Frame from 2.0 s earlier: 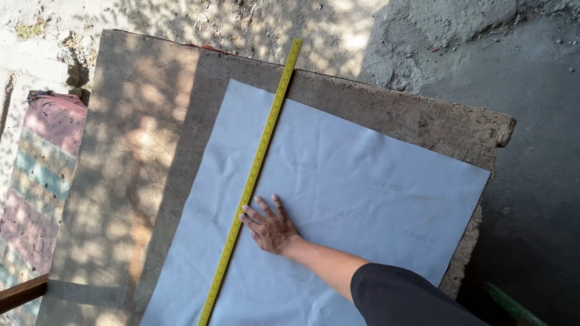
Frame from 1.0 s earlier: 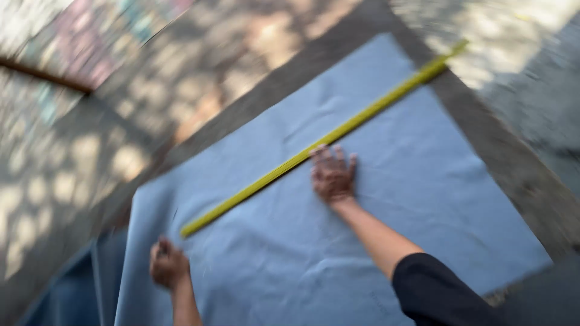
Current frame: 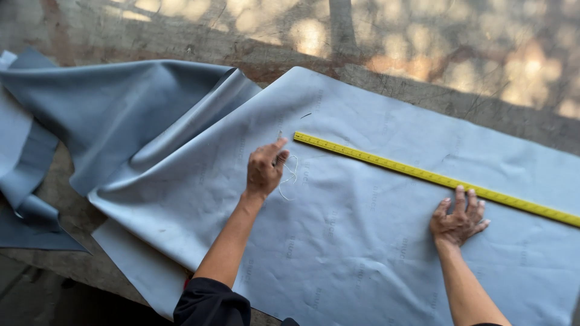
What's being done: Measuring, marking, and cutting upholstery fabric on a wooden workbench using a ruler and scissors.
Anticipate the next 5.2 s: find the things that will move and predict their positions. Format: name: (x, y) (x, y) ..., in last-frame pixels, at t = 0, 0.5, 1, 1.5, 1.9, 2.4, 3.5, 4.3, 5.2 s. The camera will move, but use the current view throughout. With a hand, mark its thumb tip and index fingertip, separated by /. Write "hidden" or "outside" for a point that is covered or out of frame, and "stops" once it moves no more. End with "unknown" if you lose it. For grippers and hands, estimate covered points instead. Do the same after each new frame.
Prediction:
long yellow ruler: (458, 185) (418, 212) (413, 215) (354, 303) (263, 244) (277, 203) (267, 214) (270, 203) (269, 209)
slim metallic pen: (279, 143) (318, 213) (263, 307) (251, 318) (243, 325) outside hidden hidden hidden
left hand: (288, 151)/(287, 143) (317, 226)/(323, 224) (281, 313)/(277, 306) outside outside outside/(235, 320) (227, 325)/(229, 316) stops
right hand: (445, 200)/(459, 186) (425, 247)/(440, 232) (410, 223)/(414, 210) (343, 302)/(367, 293) (282, 244)/(283, 217) (286, 172)/(292, 154) (282, 176)/(291, 154) (282, 178)/(289, 157) (283, 179)/(289, 159)

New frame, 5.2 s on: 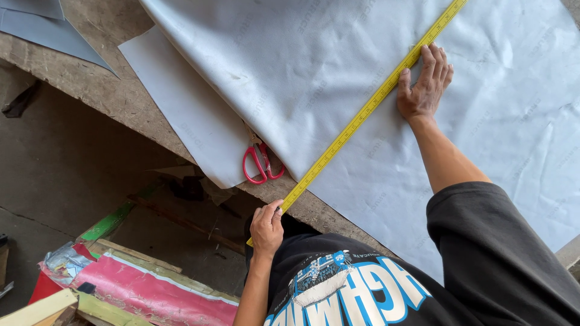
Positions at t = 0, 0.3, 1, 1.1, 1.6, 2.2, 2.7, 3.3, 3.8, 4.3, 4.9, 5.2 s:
long yellow ruler: (373, 101) (375, 102) (373, 103) (373, 103) (373, 104) (373, 103) (382, 94) (398, 73) (412, 63) (408, 67) (395, 77) (398, 82)
slim metallic pen: hidden hidden hidden hidden (273, 211) (272, 209) (271, 208) (421, 9) outside (448, 6) (387, 84) (325, 160)
left hand: (279, 210)/(282, 201) (279, 209)/(282, 201) (279, 209)/(283, 200) (280, 209)/(283, 200) (278, 209)/(282, 201) (278, 208)/(281, 200) (276, 206)/(273, 201) (428, 7)/(429, 5) outside outside (381, 94)/(381, 92) (319, 172)/(322, 166)
right hand: (406, 70)/(422, 47) (407, 72)/(423, 49) (405, 69)/(425, 46) (405, 69)/(425, 47) (404, 69)/(425, 46) (403, 68)/(424, 46) (402, 71)/(423, 48) (391, 82)/(415, 55) (399, 77)/(423, 51) (397, 77)/(422, 51) (396, 77)/(419, 52) (403, 75)/(424, 52)

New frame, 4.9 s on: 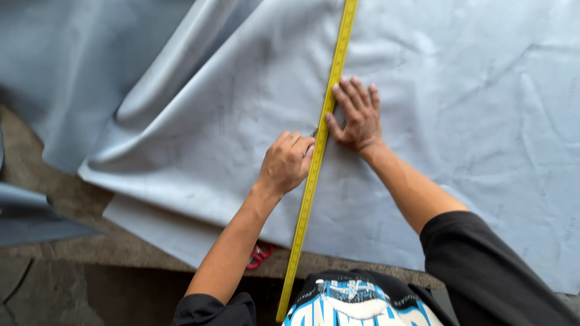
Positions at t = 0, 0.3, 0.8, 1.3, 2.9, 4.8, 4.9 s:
long yellow ruler: (326, 116) (329, 119) (322, 144) (328, 146) (251, 175) (8, 116) (16, 121)
slim metallic pen: (314, 135) (294, 225) (269, 277) (293, 287) (311, 298) (99, 281) (106, 277)
large grey-blue fabric sheet: (304, 113) (304, 113) (304, 113) (304, 113) (454, 123) hidden (276, 23)
left hand: (312, 147)/(313, 143) (293, 239)/(294, 231) (280, 291)/(278, 281) (316, 291)/(305, 287) (333, 294)/(320, 290) (125, 274)/(119, 277) (129, 271)/(123, 274)
right hand: (327, 115)/(334, 85) (330, 113)/(337, 85) (333, 106)/(339, 78) (420, 127)/(450, 99) outside unknown

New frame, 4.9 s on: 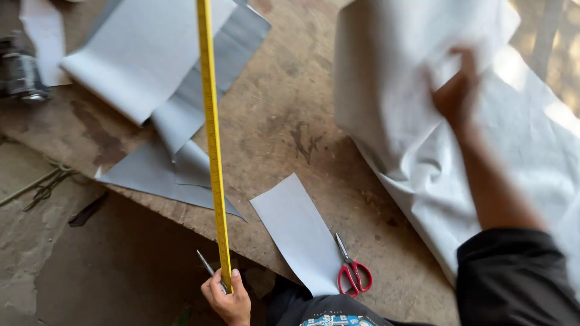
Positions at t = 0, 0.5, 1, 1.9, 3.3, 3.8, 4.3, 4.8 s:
long yellow ruler: (210, 109) (241, 85) (270, 100) (541, 309) (536, 309) outside (507, 325) (491, 315)
slim metallic pen: (208, 268) (215, 248) (231, 247) (414, 266) (437, 256) (448, 269) (428, 267) (429, 266)
large grey-blue fabric sheet: (462, 145) (485, 187) (450, 199) (465, 202) stops
left hand: (234, 271)/(222, 271) (238, 256)/(225, 255) (267, 264)/(250, 257) (411, 291)/(415, 279) (445, 279)/(436, 265) (442, 289)/(446, 278) (427, 288)/(424, 270) (435, 285)/(421, 265)
right hand: (429, 66)/(457, 58) (367, 167)/(365, 162) (341, 252)/(348, 233) outside (506, 272)/(510, 256) outside outside outside

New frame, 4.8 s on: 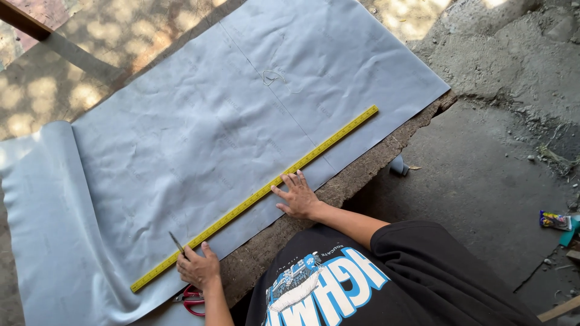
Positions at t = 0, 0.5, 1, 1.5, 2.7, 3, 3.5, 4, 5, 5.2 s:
long yellow ruler: (261, 193) (258, 192) (259, 190) (263, 184) (249, 205) (238, 209) (243, 207) (244, 207) (243, 206) (249, 201)
slim metallic pen: (178, 245) (185, 235) (193, 225) (210, 207) (192, 224) (183, 229) (179, 229) (180, 230) (163, 247) (103, 282)
large grey-blue fabric sheet: (208, 140) (208, 140) (230, 130) (225, 128) (196, 150) stops
left hand: (201, 242)/(182, 246) (210, 237)/(191, 238) (220, 226)/(201, 227) (238, 207)/(216, 210) (207, 236)/(197, 227) (201, 240)/(189, 231) (197, 241)/(185, 233) (193, 244)/(186, 235) (167, 246)/(162, 239) (97, 281)/(104, 277)
right hand: (276, 206)/(271, 186) (291, 178)/(290, 163) (410, 90)/(437, 84) (406, 57)/(426, 59) (342, 166)/(353, 152) (335, 170)/(347, 156) (326, 169)/(343, 154) (324, 170)/(342, 154) (263, 216)/(261, 199) (267, 209)/(269, 193)

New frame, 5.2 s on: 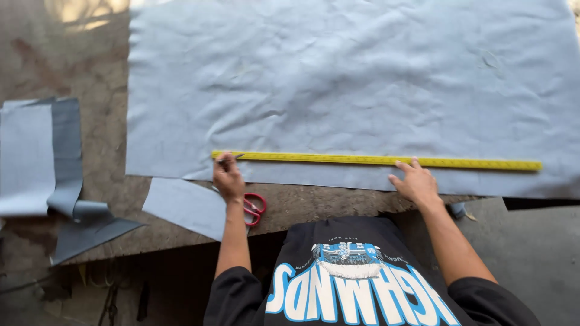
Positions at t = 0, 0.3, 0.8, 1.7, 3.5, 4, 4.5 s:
long yellow ruler: (373, 160) (379, 160) (365, 159) (368, 108) (387, 23) stops
slim metallic pen: (230, 158) (191, 166) (199, 155) (239, 120) hidden hidden hidden
left hand: (228, 154)/(231, 154) (183, 160)/(191, 163) (193, 151)/(200, 153) (245, 120)/(242, 116) unknown
right hand: (392, 176)/(398, 163) (394, 174)/(403, 162) (392, 174)/(403, 162) (392, 120)/(404, 111) (387, 40)/(399, 24) stops

